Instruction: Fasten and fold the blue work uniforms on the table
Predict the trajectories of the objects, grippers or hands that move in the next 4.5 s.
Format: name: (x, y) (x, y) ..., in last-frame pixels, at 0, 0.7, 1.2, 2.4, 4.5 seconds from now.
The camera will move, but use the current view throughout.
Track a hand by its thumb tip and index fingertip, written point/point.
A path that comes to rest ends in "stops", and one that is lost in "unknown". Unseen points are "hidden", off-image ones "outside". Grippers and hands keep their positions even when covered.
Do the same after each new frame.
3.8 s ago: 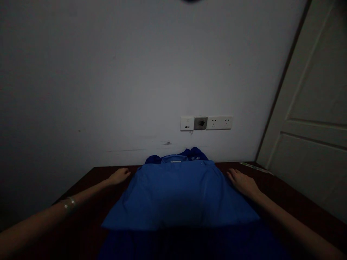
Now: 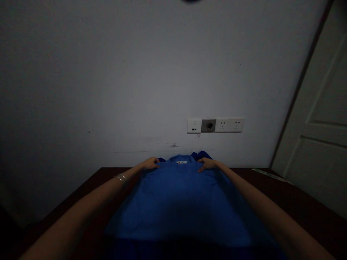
light blue folded work shirt: (182, 195) (189, 185) (294, 212) outside outside
left hand: (159, 168)/(159, 168) (151, 146)/(150, 145) (174, 130)/(166, 126) (244, 120)/(247, 121) (261, 169)/(253, 165)
right hand: (200, 173)/(196, 168) (217, 155)/(210, 149) (346, 148)/(305, 139) outside outside

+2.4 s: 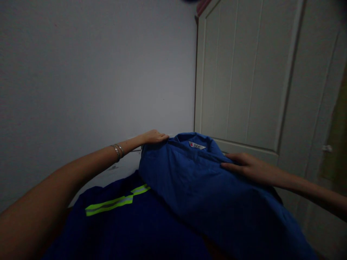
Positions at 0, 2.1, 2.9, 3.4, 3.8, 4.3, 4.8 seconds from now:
light blue folded work shirt: (209, 195) (218, 216) (221, 221) (203, 197) stops
left hand: (163, 140)/(166, 140) (187, 173)/(183, 171) (183, 176)/(181, 171) (175, 187)/(172, 181) (163, 191)/(164, 185) (103, 226)/(106, 211) outside/(84, 240)
right hand: (222, 165)/(214, 165) (251, 209)/(253, 214) (246, 212)/(241, 208) (216, 251)/(206, 226) (208, 236)/(205, 222) (153, 227)/(152, 211) (133, 219)/(136, 205)

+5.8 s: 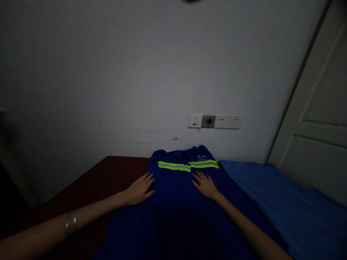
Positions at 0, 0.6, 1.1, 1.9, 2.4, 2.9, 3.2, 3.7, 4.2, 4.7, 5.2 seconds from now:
left hand: (154, 192)/(156, 180) (185, 157)/(185, 159) (187, 167)/(188, 163) (181, 156)/(182, 156) (177, 152)/(178, 152) (178, 153)/(179, 151) (179, 158)/(180, 157) (179, 165)/(180, 160) (176, 160)/(176, 158) (176, 161)/(177, 159) (178, 164)/(180, 161)
right hand: (192, 182)/(193, 175) (193, 181)/(192, 174) (193, 181)/(192, 174) (190, 161)/(189, 158) (181, 163)/(181, 161) (184, 164)/(182, 162) (183, 163)/(183, 161) (181, 162)/(181, 160) (189, 167)/(188, 168) (183, 174)/(184, 172) (193, 168)/(191, 167)

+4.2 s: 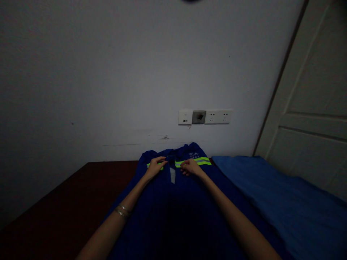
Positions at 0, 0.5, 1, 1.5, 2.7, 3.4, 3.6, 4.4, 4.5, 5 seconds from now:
dark blue jacket with reflective stripes: (176, 204) (177, 206) (180, 206) (182, 201) stops
left hand: (167, 162)/(167, 159) (167, 163)/(168, 159) (170, 165)/(172, 162) (174, 168)/(176, 164) (178, 167)/(180, 167) stops
right hand: (181, 167)/(180, 168) (175, 175)/(176, 173) (185, 168)/(183, 167) (191, 166)/(189, 167) (184, 163)/(182, 164) (183, 165)/(181, 165) (183, 165)/(181, 165) (187, 167)/(180, 167) stops

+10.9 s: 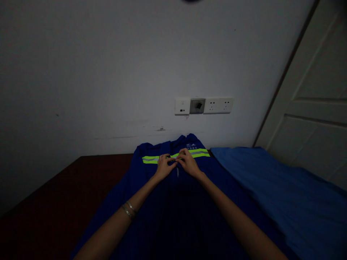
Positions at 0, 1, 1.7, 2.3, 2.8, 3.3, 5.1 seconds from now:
dark blue jacket with reflective stripes: (178, 197) (178, 198) (178, 198) (178, 198) (178, 199) (177, 200) (170, 200)
left hand: (176, 163)/(176, 160) (173, 161)/(175, 160) (173, 161)/(174, 160) (174, 160)/(175, 160) (175, 159)/(175, 160) (164, 155)/(167, 153) (115, 162)/(119, 162)
right hand: (177, 159)/(176, 160) (176, 161)/(174, 159) (176, 162)/(173, 160) (178, 159)/(177, 160) (178, 160)/(177, 160) (182, 153)/(178, 149) (156, 172)/(156, 174)

